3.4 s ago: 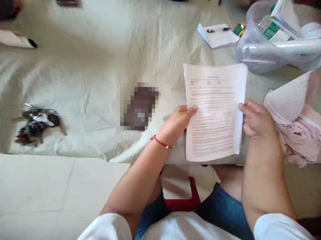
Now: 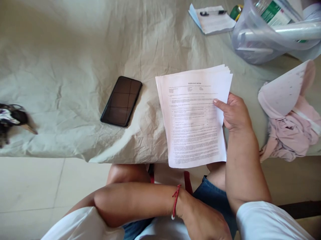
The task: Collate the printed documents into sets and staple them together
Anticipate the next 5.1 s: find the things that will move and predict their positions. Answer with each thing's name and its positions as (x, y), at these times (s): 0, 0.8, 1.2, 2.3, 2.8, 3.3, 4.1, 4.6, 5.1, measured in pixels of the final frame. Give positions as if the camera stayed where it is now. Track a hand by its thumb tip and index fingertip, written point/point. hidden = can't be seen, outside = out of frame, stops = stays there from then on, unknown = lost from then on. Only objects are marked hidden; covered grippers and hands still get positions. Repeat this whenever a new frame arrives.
stack of printed documents: (195, 117) (191, 116) (194, 117) (201, 108) (198, 107) (204, 109) (207, 110) (205, 108) (200, 112)
right hand: (210, 98)/(211, 93) (207, 98)/(209, 92) (210, 100)/(212, 92) (220, 95)/(221, 91) (219, 99)/(224, 93) (230, 96)/(232, 94) (240, 92)/(241, 94) (230, 96)/(237, 86) (220, 100)/(224, 93)

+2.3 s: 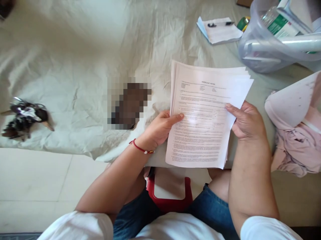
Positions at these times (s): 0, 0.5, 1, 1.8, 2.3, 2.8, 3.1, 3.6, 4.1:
stack of printed documents: (205, 115) (201, 114) (207, 116) (210, 117) (208, 115) (204, 119) (204, 117) (212, 116) (210, 118)
left hand: (189, 112)/(187, 117) (179, 101)/(180, 107) (179, 103)/(178, 107) (181, 101)/(178, 108) (178, 101)/(176, 106) (184, 109)/(178, 107) (177, 98)/(176, 106) (177, 98)/(175, 105) (178, 96)/(175, 103)
right hand: (224, 103)/(225, 99) (223, 107)/(229, 101) (234, 104)/(236, 102) (245, 101)/(246, 103) (234, 104)/(242, 95) (224, 108)/(228, 101) (228, 108)/(231, 102) (244, 104)/(248, 99) (238, 104)/(244, 98)

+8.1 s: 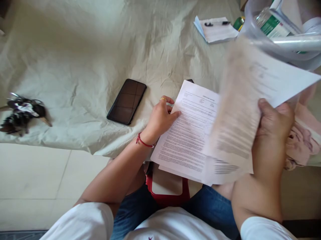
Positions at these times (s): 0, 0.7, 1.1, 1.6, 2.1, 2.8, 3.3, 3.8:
stack of printed documents: (226, 123) (209, 124) (211, 108) (205, 117) (212, 118) (218, 118) (222, 113) (226, 111)
printed forms with round stamps: hidden hidden hidden hidden (175, 100) (158, 80) (160, 86) (163, 94)
left hand: (179, 113)/(172, 105) (183, 114)/(175, 106) (189, 110)/(180, 118) (180, 101)/(176, 109) (170, 92)/(159, 102) (141, 90)/(132, 87) unknown
right hand: (255, 99)/(262, 92) (230, 108)/(235, 99) (235, 101)/(245, 94) (225, 105)/(231, 96) (229, 106)/(237, 94) (236, 105)/(242, 94) (242, 103)/(246, 97) (247, 101)/(253, 92)

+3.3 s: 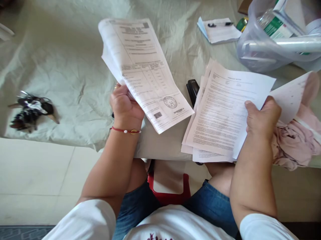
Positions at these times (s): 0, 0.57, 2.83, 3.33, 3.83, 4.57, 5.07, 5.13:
stack of printed documents: (224, 113) (228, 111) (215, 125) (216, 120) (210, 118) (207, 112) (205, 106) (205, 106)
printed forms with round stamps: (164, 86) (167, 93) (187, 120) (186, 112) hidden hidden hidden hidden
right hand: (244, 103)/(248, 98) (250, 101)/(256, 92) (235, 113)/(236, 110) (234, 109)/(236, 105) (230, 105)/(234, 98) (228, 101)/(233, 95) (231, 99)/(238, 93) (231, 99)/(237, 94)

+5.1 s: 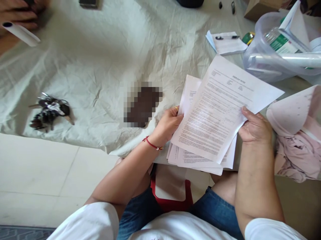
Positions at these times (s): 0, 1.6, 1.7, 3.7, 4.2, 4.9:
stack of printed documents: (214, 113) (203, 128) (203, 128) (199, 123) (183, 127) (205, 126)
white sheet with blank side: hidden hidden hidden (291, 99) (221, 127) (205, 126)
right hand: (239, 108)/(244, 103) (228, 109)/(226, 115) (228, 109)/(226, 114) (270, 112)/(262, 124) (241, 112)/(242, 121) (226, 116)/(231, 127)

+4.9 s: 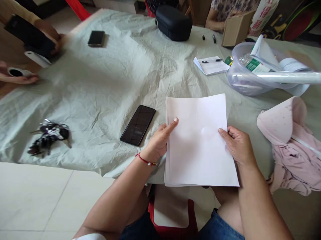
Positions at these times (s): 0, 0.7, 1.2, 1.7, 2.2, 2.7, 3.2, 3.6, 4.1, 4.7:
stack of printed documents: (199, 141) (213, 108) (215, 139) (223, 116) (231, 96) (229, 102) (235, 93) (213, 120) (205, 129) (201, 152)
white sheet with blank side: (199, 141) (213, 108) (215, 140) (223, 116) (231, 96) (229, 102) (235, 93) (213, 120) (205, 129) (201, 152)
left hand: (181, 118)/(183, 125) (192, 132)/(186, 130) (194, 146)/(184, 127) (194, 150)/(188, 127) (192, 137)/(191, 127) (158, 109)/(176, 104) (167, 115)/(186, 114) (190, 125)/(189, 126) (191, 125)/(188, 131) (188, 122)/(177, 136)
right hand: (217, 130)/(224, 140) (228, 130)/(231, 124) (229, 146)/(230, 130) unknown

